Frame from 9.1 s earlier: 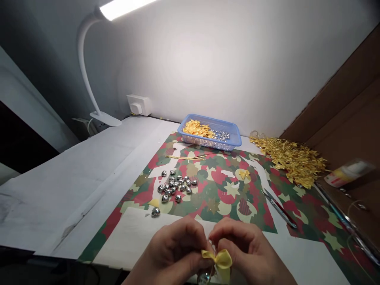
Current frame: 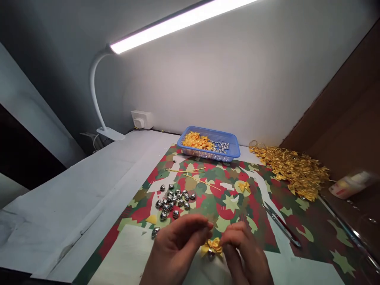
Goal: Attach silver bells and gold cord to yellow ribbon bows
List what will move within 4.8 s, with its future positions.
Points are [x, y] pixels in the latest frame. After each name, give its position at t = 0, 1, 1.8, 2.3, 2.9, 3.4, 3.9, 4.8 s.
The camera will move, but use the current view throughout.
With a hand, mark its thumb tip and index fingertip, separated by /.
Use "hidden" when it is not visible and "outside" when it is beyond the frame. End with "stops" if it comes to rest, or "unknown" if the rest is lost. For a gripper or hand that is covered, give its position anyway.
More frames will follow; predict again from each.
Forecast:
gold cord: hidden [212, 269] [206, 278] [212, 265] [209, 261] [209, 263] [212, 265] [212, 263]
left hand: [212, 227]/[209, 221] [208, 260]/[214, 279] [202, 280]/outside [208, 266]/outside [204, 263]/[217, 269] [208, 271]/[208, 282] [206, 262]/outside [204, 263]/outside
right hand: [227, 240]/[220, 250] [222, 264]/[225, 283] [212, 275]/outside [216, 274]/[212, 267] [219, 262]/[216, 269] [218, 262]/[214, 270] [216, 268]/[214, 269] [221, 263]/[218, 274]

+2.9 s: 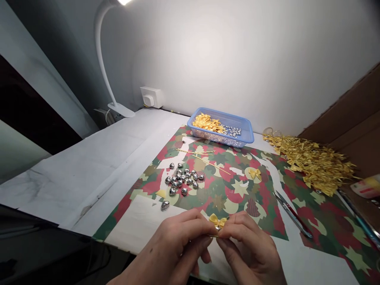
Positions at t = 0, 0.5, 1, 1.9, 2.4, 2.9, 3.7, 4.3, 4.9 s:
gold cord: [214, 236] [214, 237] [217, 240] [217, 238] [218, 239] [220, 231] [221, 238] [218, 245] [215, 254]
left hand: [209, 237]/[222, 244] [213, 244]/[212, 254] [212, 236]/[211, 261] [209, 237]/[212, 262] [211, 234]/[218, 257] [217, 231]/[222, 252] [216, 239]/[215, 256] [211, 241]/[214, 254] [215, 237]/[216, 251]
right hand: [224, 238]/[221, 243] [223, 238]/[219, 244] [220, 242]/[219, 243] [225, 239]/[223, 248] [226, 239]/[224, 245] [229, 233]/[230, 245] [240, 223]/[229, 225] [229, 221]/[227, 233] [229, 225]/[229, 238]

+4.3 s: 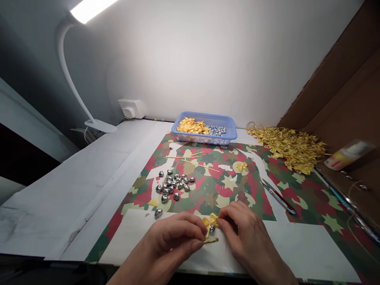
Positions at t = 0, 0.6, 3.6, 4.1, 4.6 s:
yellow ribbon bow with silver bell: [211, 223] [209, 224] [213, 241] [212, 245] [211, 246]
gold cord: [211, 241] [209, 250] [204, 250] [209, 266] [209, 266]
left hand: [203, 238]/[207, 250] [207, 234]/[210, 247] [212, 243]/[215, 234] [215, 241]/[219, 261] [215, 239]/[217, 258]

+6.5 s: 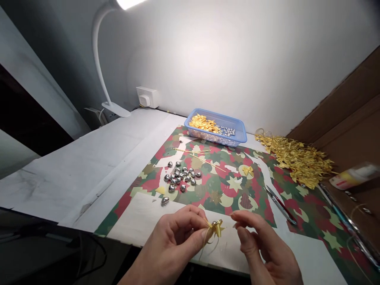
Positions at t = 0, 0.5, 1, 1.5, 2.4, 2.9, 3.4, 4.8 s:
yellow ribbon bow with silver bell: [214, 229] [212, 229] [212, 222] [206, 221] [218, 238] [222, 246] [226, 255] [226, 259]
gold cord: [209, 246] [203, 246] [208, 240] [205, 252] [217, 250] [211, 255] [226, 266] [233, 271]
left hand: [213, 228]/[209, 250] [208, 224]/[208, 244] [203, 224]/[210, 236] [202, 226]/[212, 245] [210, 235]/[213, 258] [211, 239]/[204, 264] [221, 245]/[210, 278] [226, 246]/[223, 264]

